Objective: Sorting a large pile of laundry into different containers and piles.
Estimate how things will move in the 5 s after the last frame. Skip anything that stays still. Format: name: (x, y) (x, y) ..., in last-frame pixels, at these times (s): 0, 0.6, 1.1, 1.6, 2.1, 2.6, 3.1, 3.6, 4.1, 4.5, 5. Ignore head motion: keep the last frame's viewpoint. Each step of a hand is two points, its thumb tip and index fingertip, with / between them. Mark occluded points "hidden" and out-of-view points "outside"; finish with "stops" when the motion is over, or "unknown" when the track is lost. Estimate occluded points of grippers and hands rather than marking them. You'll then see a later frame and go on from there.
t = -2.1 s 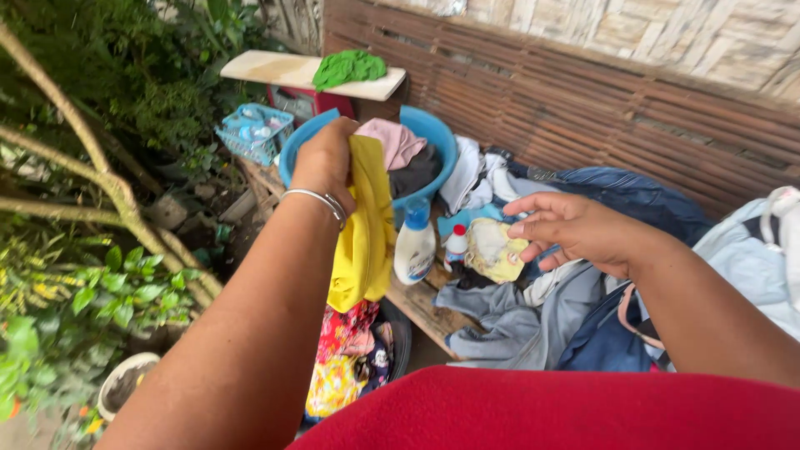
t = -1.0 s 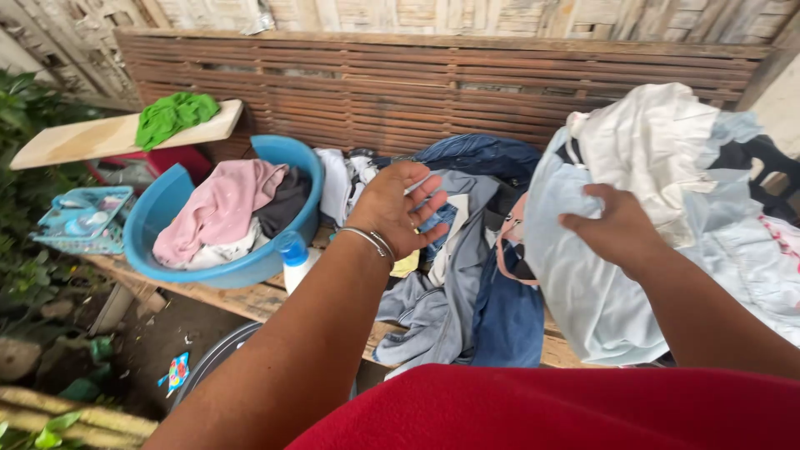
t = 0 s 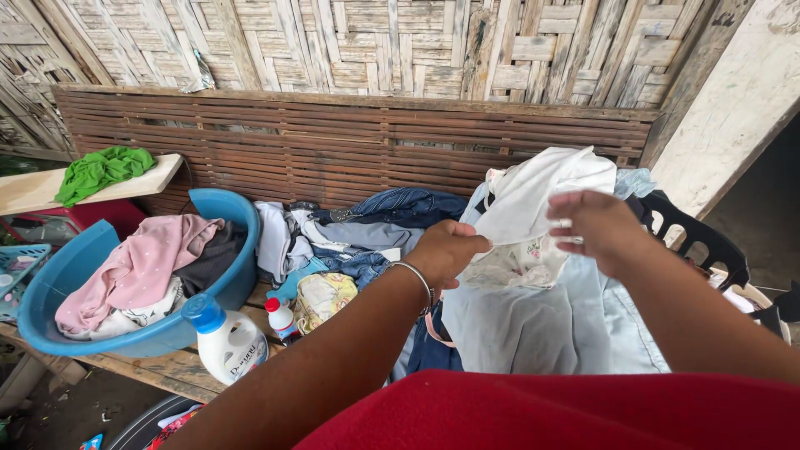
white floral garment: (535, 215) (541, 236) (450, 269) (264, 348) (312, 351) (324, 346) (301, 377) (257, 338) (245, 355) (244, 351) (225, 331)
left hand: (490, 244)/(475, 235) (483, 278)/(487, 267) (417, 190)/(411, 169) (240, 225)/(255, 218) (244, 327)/(266, 319) (188, 277)/(259, 288) (210, 290)/(261, 297) (94, 246)/(179, 273) (37, 295)/(102, 305) (106, 395)/(55, 378) (109, 423)/(132, 412)
right hand: (557, 208)/(549, 202) (514, 302)/(509, 301) (445, 245)/(458, 201) (261, 344)/(266, 306) (283, 291)/(280, 284) (320, 222)/(302, 239) (381, 225)/(383, 227) (281, 326)/(275, 319) (230, 296)/(199, 326) (189, 259)/(175, 257) (121, 220)/(114, 217)

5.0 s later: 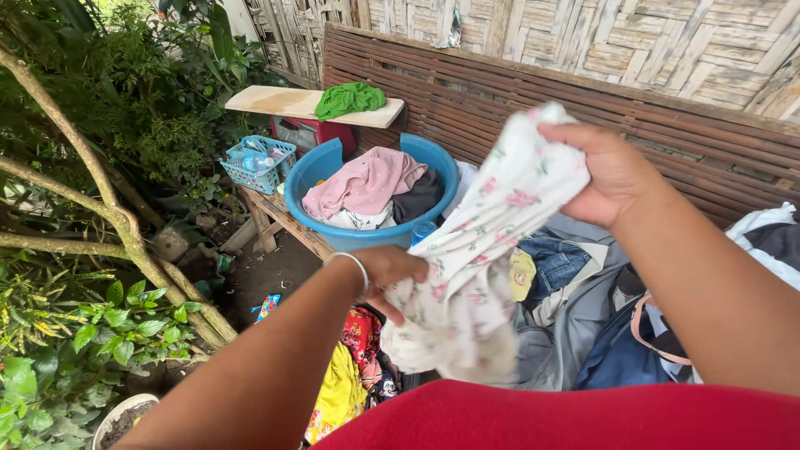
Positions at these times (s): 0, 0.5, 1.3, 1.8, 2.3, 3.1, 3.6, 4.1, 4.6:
white floral garment: (475, 250) (365, 239) (413, 208) (393, 190) stops
dark navy leggings with pink patch: (778, 243) (778, 243) (778, 243) (778, 243) (778, 243) outside outside (630, 282) (604, 304)
left hand: (426, 276)/(422, 277) (362, 168)/(365, 166) (443, 154)/(444, 151) (674, 220)/(670, 223) outside (741, 223)/(719, 229) (732, 224)/(706, 230) (628, 193)/(617, 189) (609, 174)/(598, 189)
right hand: (545, 128)/(521, 125) (522, 218)/(513, 214) (605, 240)/(591, 233) (741, 242)/(720, 233) outside outside (778, 232)/(795, 232) (756, 256)/(745, 249) (632, 295)/(626, 299)

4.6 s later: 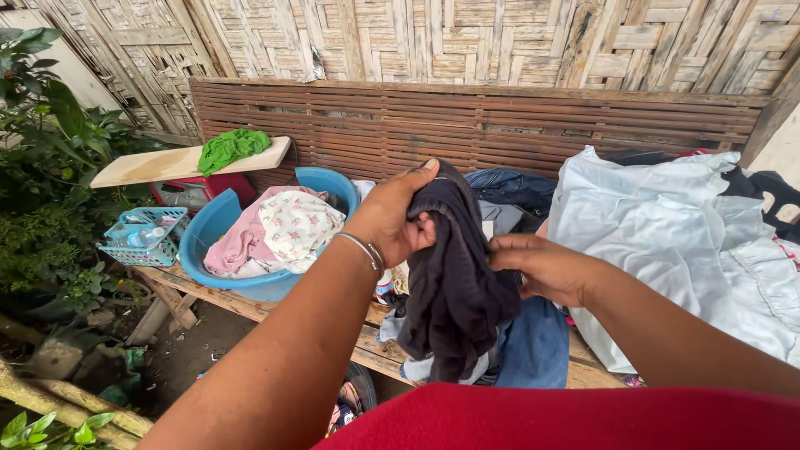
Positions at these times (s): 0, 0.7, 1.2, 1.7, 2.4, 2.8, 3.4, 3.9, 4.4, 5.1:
dark navy leggings with pink patch: (452, 273) (466, 259) (465, 240) (428, 261) (427, 246) (492, 255) (492, 252) (418, 241) (381, 256) (413, 265)
left hand: (433, 163)/(432, 177) (413, 172)/(423, 142) (430, 174)/(426, 188) (404, 152)/(424, 183) (389, 168)/(408, 176) (475, 217)/(470, 187) (440, 233)/(441, 214) (370, 171)/(406, 166) (368, 159)/(392, 168) (391, 217)/(411, 224)
right hand: (490, 256)/(489, 260) (456, 220)/(466, 225) (447, 151)/(449, 129) (442, 186)/(427, 178) (462, 184)/(459, 178) (470, 154)/(471, 146) (497, 170)/(491, 148) (456, 185)/(455, 183) (493, 146)/(487, 155) (439, 219)/(440, 193)

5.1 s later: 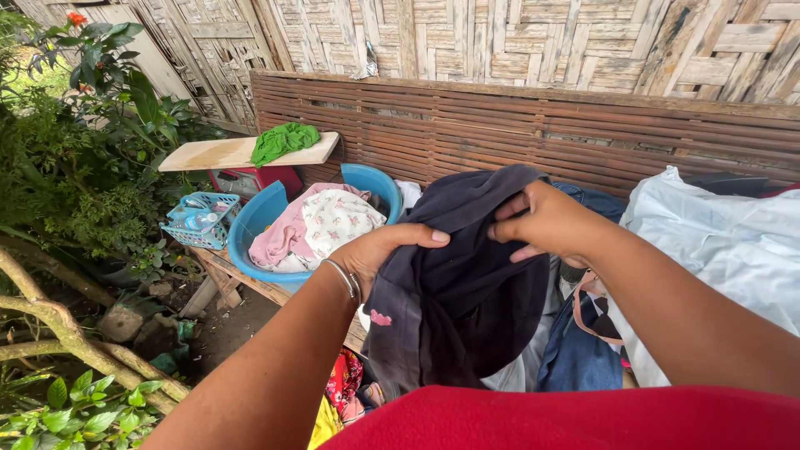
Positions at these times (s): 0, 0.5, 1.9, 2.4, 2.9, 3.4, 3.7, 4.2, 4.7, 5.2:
dark navy leggings with pink patch: (460, 281) (448, 280) (438, 267) (437, 275) (445, 295) (467, 279) (460, 299) (466, 286) (460, 300) (494, 305)
left hand: (444, 233)/(463, 239) (419, 214)/(444, 217) (416, 210)/(436, 214) (457, 209)/(462, 221) (475, 260)/(473, 265) (458, 219)/(485, 223) (517, 297)/(485, 257) (491, 260)/(502, 260) (493, 247)/(487, 254) (518, 275)/(524, 283)
right hand: (492, 235)/(494, 207) (485, 236)/(492, 251) (481, 274)/(481, 257) (487, 227)/(475, 242) (488, 225)/(487, 219) (497, 249)/(496, 241) (502, 226)/(494, 223) (503, 222)/(460, 238) (497, 229)/(487, 223) (499, 235)/(471, 252)

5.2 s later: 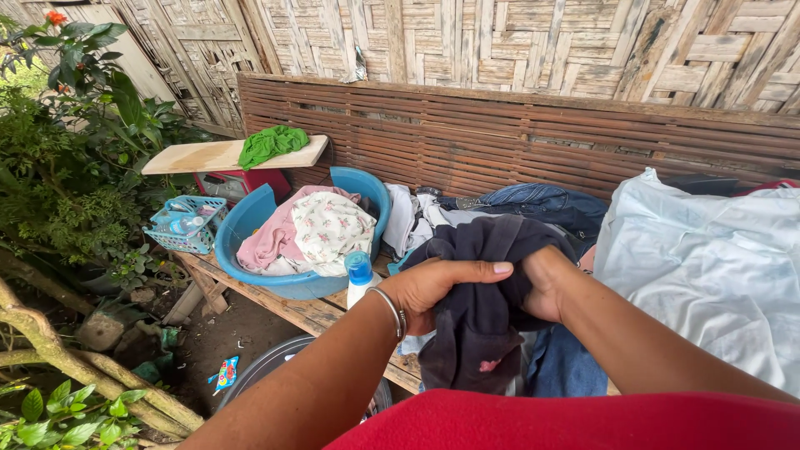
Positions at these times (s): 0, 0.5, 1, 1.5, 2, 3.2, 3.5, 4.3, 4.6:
dark navy leggings with pink patch: (481, 300) (450, 280) (314, 265) (343, 351) (425, 297) (357, 312) (252, 308) (333, 416) (333, 416)
left hand: (504, 268)/(511, 278) (413, 222)/(428, 231) (229, 215)/(239, 220) (326, 328)/(312, 311) (390, 269)/(415, 224) (282, 263)/(278, 277) (209, 221)/(209, 205) (308, 220)/(307, 212) (417, 204)/(418, 198)
right hand: (486, 232)/(459, 250) (511, 242)/(483, 240) (584, 187)/(564, 191) (519, 162)/(532, 147) (426, 196)/(391, 233) (377, 254)/(390, 246) (325, 271)/(322, 242) (405, 274)/(400, 267) (468, 254)/(463, 247)

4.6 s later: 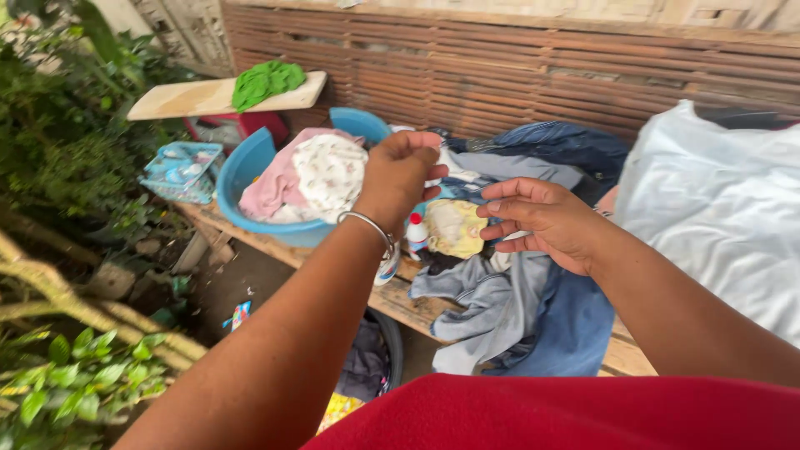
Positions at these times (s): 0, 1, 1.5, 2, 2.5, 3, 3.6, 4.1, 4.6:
pale blue garment: (715, 219) (762, 249) outside (665, 199) (498, 289) (475, 270) (503, 265) (531, 249) (488, 253)
left hand: (436, 150)/(438, 143) (773, 237)/(747, 238) outside/(779, 261) (502, 90)/(523, 92) (561, 224)/(543, 150) (420, 153)/(438, 163) (406, 141)/(417, 154) (423, 194)/(404, 191) (485, 97)/(514, 111)
right hand: (494, 205)/(486, 197) (781, 236)/outside (717, 198)/(748, 208) (689, 273)/(705, 209) (578, 150)/(546, 160) (523, 149)/(539, 151) (544, 171)/(534, 145) (677, 37)/(624, 47) (534, 144)/(532, 128)

